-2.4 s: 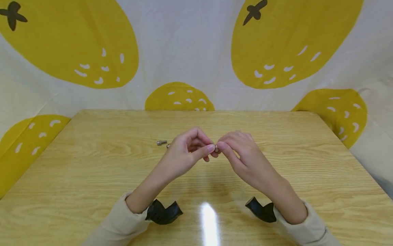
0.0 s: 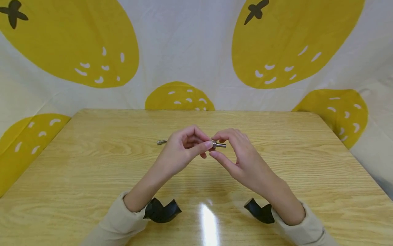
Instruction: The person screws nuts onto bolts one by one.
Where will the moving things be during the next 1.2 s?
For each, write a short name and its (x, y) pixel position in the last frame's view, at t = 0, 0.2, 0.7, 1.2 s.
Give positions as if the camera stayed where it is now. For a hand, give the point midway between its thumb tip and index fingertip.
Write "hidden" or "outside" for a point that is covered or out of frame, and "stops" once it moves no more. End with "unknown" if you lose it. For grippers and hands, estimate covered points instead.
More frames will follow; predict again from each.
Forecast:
silver bolt: (217, 145) (217, 145) (216, 144) (184, 126)
silver hex nut: (215, 145) (215, 145) (214, 143) (182, 126)
left hand: (211, 145) (211, 144) (209, 143) (179, 126)
right hand: (212, 149) (212, 148) (214, 146) (217, 143)

